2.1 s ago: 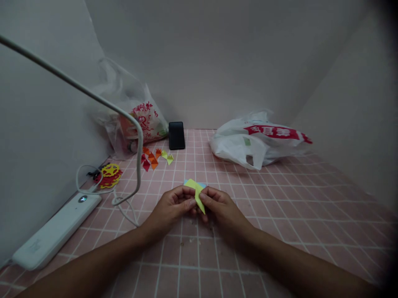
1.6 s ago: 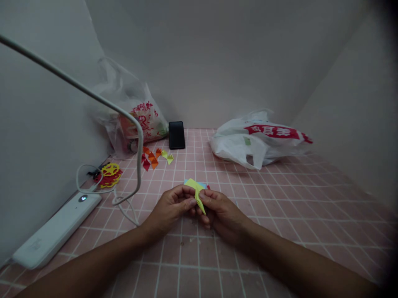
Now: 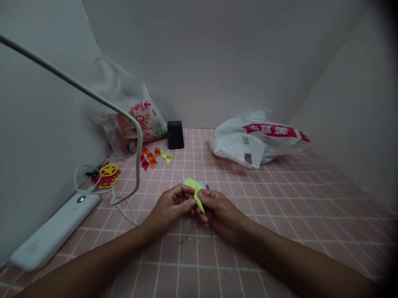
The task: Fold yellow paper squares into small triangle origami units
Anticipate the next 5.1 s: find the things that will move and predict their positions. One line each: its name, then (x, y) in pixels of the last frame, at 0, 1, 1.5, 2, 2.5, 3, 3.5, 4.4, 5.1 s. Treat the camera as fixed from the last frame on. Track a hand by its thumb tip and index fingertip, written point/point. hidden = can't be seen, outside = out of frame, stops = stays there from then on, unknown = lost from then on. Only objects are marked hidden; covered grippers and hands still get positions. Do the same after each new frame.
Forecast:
folded yellow origami paper: (199, 201) (192, 195) (188, 193) (189, 192) (189, 193) (190, 194) (188, 195) (191, 196) (192, 198)
left hand: (197, 200)/(195, 194) (196, 199)/(191, 195) (194, 197)/(193, 200) (191, 193)/(187, 192) (192, 194)/(188, 194) (196, 197)/(190, 194) (194, 197)/(192, 197) (194, 195)/(191, 198) (189, 188)/(192, 196)

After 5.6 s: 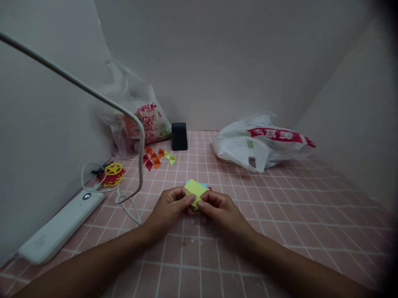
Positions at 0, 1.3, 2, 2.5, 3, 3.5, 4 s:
left hand: (197, 197)/(193, 206) (193, 189)/(195, 190) (200, 200)/(196, 202) (198, 199)/(194, 199) (197, 199)/(193, 194) (198, 201)/(194, 197) (197, 203)/(195, 201)
right hand: (196, 201)/(201, 209) (206, 205)/(198, 209) (202, 195)/(205, 203) (198, 199)/(203, 204) (198, 200)/(204, 195) (199, 202)/(204, 199) (202, 204)/(203, 202)

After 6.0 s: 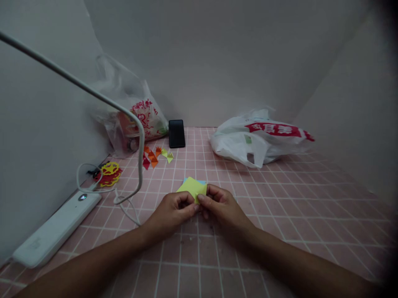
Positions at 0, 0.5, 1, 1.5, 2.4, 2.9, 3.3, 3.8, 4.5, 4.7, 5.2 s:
left hand: (200, 205)/(193, 213) (197, 197)/(193, 206) (196, 196)/(192, 205) (199, 203)/(193, 211) (194, 196)/(194, 195) (198, 199)/(192, 197) (194, 199)/(191, 196) (193, 198)/(189, 194) (192, 197)/(188, 193) (191, 198)/(189, 194) (197, 201)/(197, 201)
right hand: (196, 195)/(202, 202) (192, 199)/(201, 207) (194, 198)/(201, 206) (197, 196)/(205, 202) (196, 197)/(201, 197) (195, 199)/(200, 199) (199, 201)/(200, 200) (203, 203)/(200, 210) (205, 200)/(201, 198) (200, 201)/(200, 204) (202, 199)/(204, 206)

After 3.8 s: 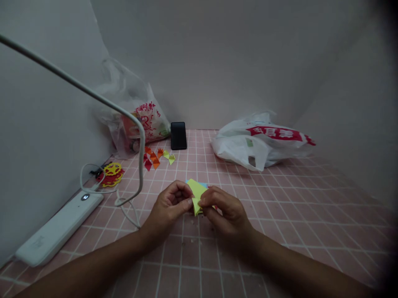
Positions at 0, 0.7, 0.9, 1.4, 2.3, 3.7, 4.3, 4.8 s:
left hand: (195, 200)/(191, 196) (194, 198)/(190, 195) (193, 200)/(191, 196) (199, 203)/(199, 203) (198, 198)/(198, 209) (199, 201)/(196, 197) (198, 198)/(196, 199) (197, 195)/(195, 205)
right hand: (205, 205)/(202, 212) (206, 202)/(202, 200) (202, 203)/(201, 206) (204, 201)/(206, 208) (200, 197)/(205, 204) (196, 202)/(203, 208) (197, 204)/(205, 211) (197, 202)/(200, 211)

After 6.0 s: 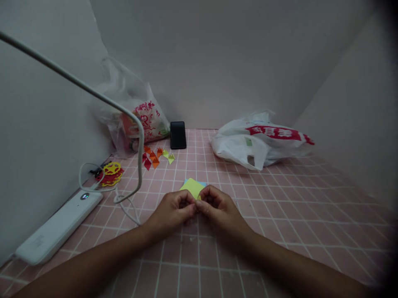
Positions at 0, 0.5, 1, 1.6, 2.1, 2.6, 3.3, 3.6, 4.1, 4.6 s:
left hand: (200, 205)/(193, 210) (202, 207)/(193, 213) (198, 198)/(193, 205) (198, 199)/(193, 204) (199, 207)/(194, 214) (196, 195)/(193, 204) (198, 195)/(196, 203) (198, 194)/(196, 202) (199, 197)/(196, 206) (198, 193)/(193, 204)
right hand: (196, 200)/(203, 205) (196, 198)/(203, 208) (194, 200)/(201, 213) (194, 201)/(197, 213) (195, 201)/(203, 209) (200, 194)/(200, 202) (200, 195)/(201, 202) (200, 196)/(201, 201) (200, 198)/(202, 204) (198, 204)/(202, 204)

